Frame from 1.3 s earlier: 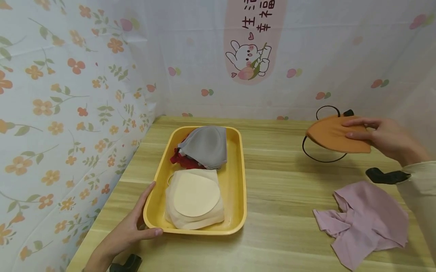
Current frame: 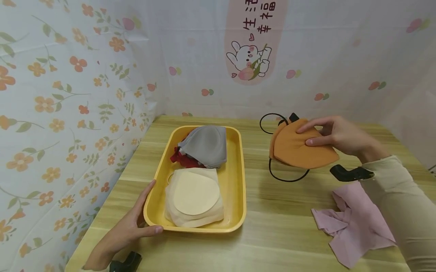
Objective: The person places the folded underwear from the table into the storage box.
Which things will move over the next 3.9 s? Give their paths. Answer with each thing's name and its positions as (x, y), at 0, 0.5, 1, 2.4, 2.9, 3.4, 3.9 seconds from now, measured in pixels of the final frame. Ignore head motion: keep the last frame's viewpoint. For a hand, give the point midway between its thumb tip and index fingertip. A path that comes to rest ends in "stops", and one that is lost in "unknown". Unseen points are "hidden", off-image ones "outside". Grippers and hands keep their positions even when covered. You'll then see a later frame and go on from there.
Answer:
orange face mask with black loops: (302, 144) (284, 147) (268, 146) (214, 165) (201, 179) (197, 192) (194, 196)
right hand: (305, 138) (284, 141) (269, 139) (222, 158) (209, 172) (204, 185) (204, 188)

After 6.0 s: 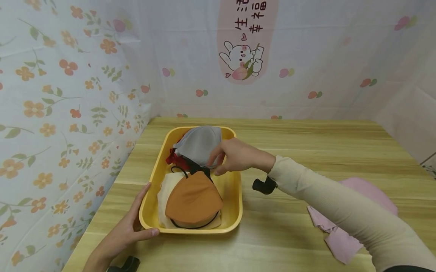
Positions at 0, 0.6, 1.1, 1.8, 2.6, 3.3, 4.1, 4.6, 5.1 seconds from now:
pink folded fabric garment: (361, 200) (361, 200) (361, 200) (361, 200) (361, 200) (361, 200) (361, 200) (356, 212) (356, 212)
right hand: (215, 171) (245, 153) (269, 145) (304, 136) (333, 158) (353, 176) (368, 196) (364, 201) (364, 199)

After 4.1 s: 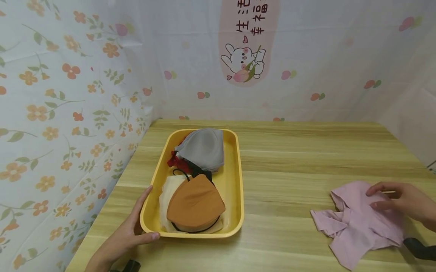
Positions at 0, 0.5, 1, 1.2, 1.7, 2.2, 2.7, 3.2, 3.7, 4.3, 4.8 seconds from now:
pink folded fabric garment: (362, 219) (358, 219) (358, 219) (358, 219) (354, 209) (349, 204) (349, 200) (342, 192) (331, 183) (308, 168) (288, 158)
right hand: (373, 200) (369, 205) (369, 203) (370, 202) (368, 195) (364, 189) (368, 183) (364, 174) (360, 163) (339, 149) (312, 136)

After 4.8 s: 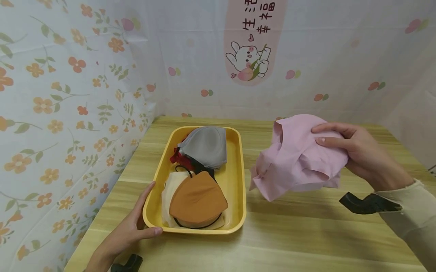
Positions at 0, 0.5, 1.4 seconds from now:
pink folded fabric garment: (300, 156) (271, 150) hidden
right hand: (317, 136) (281, 131) unknown

